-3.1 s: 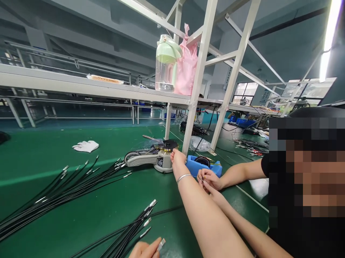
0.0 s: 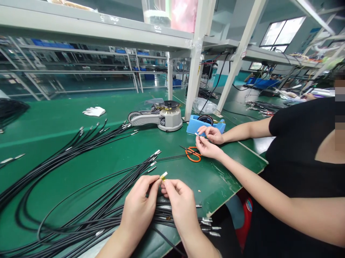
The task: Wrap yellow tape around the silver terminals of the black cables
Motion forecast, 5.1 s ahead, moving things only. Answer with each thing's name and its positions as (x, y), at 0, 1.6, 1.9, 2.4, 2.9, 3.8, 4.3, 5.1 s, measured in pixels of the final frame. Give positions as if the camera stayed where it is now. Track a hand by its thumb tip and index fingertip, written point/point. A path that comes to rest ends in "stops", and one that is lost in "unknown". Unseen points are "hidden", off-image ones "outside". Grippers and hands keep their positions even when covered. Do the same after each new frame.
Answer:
black cable with silver terminal: (163, 176) (160, 175) (162, 177) (162, 179) (160, 178) (167, 191) (173, 196) (171, 198)
piece of yellow tape: (162, 178) (160, 177) (161, 179) (161, 180) (159, 180) (168, 190) (174, 195) (174, 197)
left hand: (159, 182)/(161, 180) (160, 182)/(157, 179) (159, 181)/(161, 185) (159, 182)/(160, 188) (159, 181)/(158, 190) (167, 192)/(164, 203) (174, 196)/(175, 206) (169, 199)/(168, 210)
right hand: (166, 180)/(161, 186) (165, 179)/(163, 182) (165, 181)/(164, 186) (165, 182)/(162, 186) (162, 181)/(160, 186) (172, 189)/(173, 192) (176, 194)/(178, 199) (179, 193)/(180, 199)

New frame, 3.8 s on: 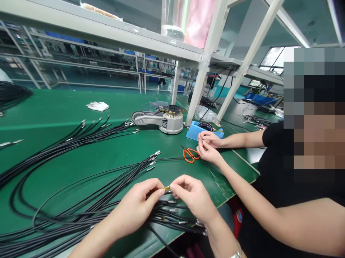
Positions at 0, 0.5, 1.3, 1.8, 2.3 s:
black cable with silver terminal: (165, 189) (171, 195) (168, 197) (171, 198) (173, 201)
piece of yellow tape: (167, 188) (172, 194) (171, 197) (173, 198) hidden
left hand: (166, 190)/(162, 201) (172, 195)/(172, 205) (167, 198)/(164, 209) (170, 199)/(167, 209) (173, 201)/(172, 211)
right hand: (170, 187)/(171, 191) (174, 194)/(175, 198) (176, 193)/(177, 200) (177, 194)/(177, 201) (177, 198)/(178, 205)

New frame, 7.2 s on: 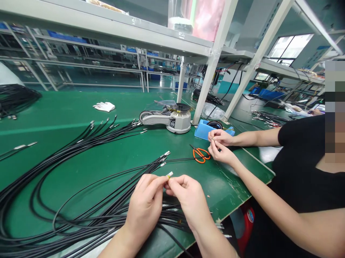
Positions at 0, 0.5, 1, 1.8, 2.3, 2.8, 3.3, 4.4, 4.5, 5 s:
left hand: (161, 184)/(169, 182) (162, 183)/(169, 177) (163, 181)/(166, 181) (160, 184)/(168, 183) (160, 184)/(169, 180) (159, 184)/(168, 179) (162, 181)/(165, 180) (164, 178)/(164, 188) stops

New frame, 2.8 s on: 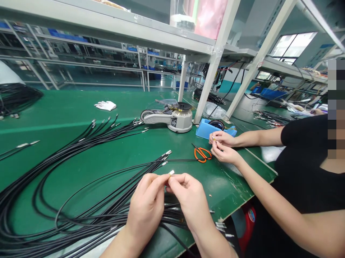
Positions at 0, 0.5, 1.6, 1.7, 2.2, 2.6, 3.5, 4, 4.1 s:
black cable with silver terminal: (171, 173) (169, 174) (166, 175) (166, 175) (165, 175) (165, 180) (174, 184) (171, 195) (170, 197)
piece of yellow tape: (170, 176) (169, 177) (166, 177) (165, 176) (165, 176) (166, 179) (175, 183) (177, 194) (177, 195)
left hand: (161, 183)/(170, 177) (163, 180)/(167, 179) (166, 177)/(165, 187) (165, 177)/(165, 187) (164, 177)/(163, 187) (166, 181)/(164, 194) (175, 188)/(176, 191) (171, 183)/(174, 187) (158, 185)/(160, 182)
right hand: (170, 178)/(168, 182) (169, 179)/(168, 182) (167, 177)/(166, 181) (167, 177)/(166, 181) (172, 181)/(169, 178) (166, 183)/(165, 176) (177, 183)/(179, 188) (182, 191)/(183, 197) (183, 191)/(184, 198)

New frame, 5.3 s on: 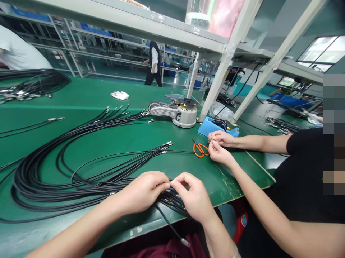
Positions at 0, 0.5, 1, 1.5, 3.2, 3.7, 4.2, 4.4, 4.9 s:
black cable with silver terminal: (170, 183) (166, 192) hidden hidden hidden hidden hidden hidden hidden
black cable with silver terminal: hidden hidden (155, 150) (168, 162) hidden hidden (170, 158) (172, 162) (173, 162)
piece of yellow tape: hidden hidden hidden hidden hidden (180, 106) (188, 125) (181, 167) (173, 165)
left hand: (170, 183)/(169, 194) (163, 163)/(164, 167) (151, 152)/(155, 154) (162, 162)/(165, 164) unknown
right hand: (175, 181)/(175, 189) (175, 192)/(174, 199) (177, 161)/(169, 159) (179, 151)/(175, 158) (182, 102)/(181, 105) (183, 105)/(182, 107) (185, 125)/(185, 129) (181, 166)/(180, 171) (173, 166)/(172, 171)

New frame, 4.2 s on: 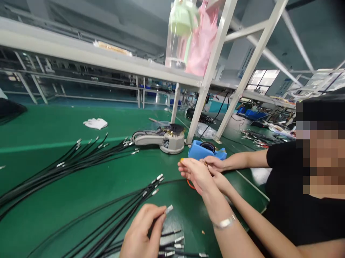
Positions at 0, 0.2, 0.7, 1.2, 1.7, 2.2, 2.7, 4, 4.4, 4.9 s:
black cable with silver terminal: (168, 209) (171, 213) (173, 215) (171, 211) (171, 210) (172, 213) (172, 213) (170, 210) (170, 214) (167, 214)
piece of yellow tape: (182, 160) (183, 218) (174, 218) (171, 216) (171, 214) (172, 217) (172, 217) (170, 215) (169, 216) (167, 215)
left hand: (163, 217)/(167, 216) (167, 219)/(168, 217) (165, 222)/(170, 229) (166, 223)/(170, 224) (165, 221)/(172, 223) (162, 224)/(173, 226) (163, 225)/(174, 222) (164, 219)/(168, 221) (166, 219)/(166, 230) (167, 216)/(165, 231)
right hand: (179, 160)/(179, 164) (184, 218)/(183, 225) (174, 221)/(174, 228) (173, 219)/(172, 221) (174, 217)/(172, 222) (173, 218)/(171, 225) (172, 220)/(172, 228) (173, 220)/(172, 226) (173, 220)/(172, 227) (171, 217)/(168, 223)

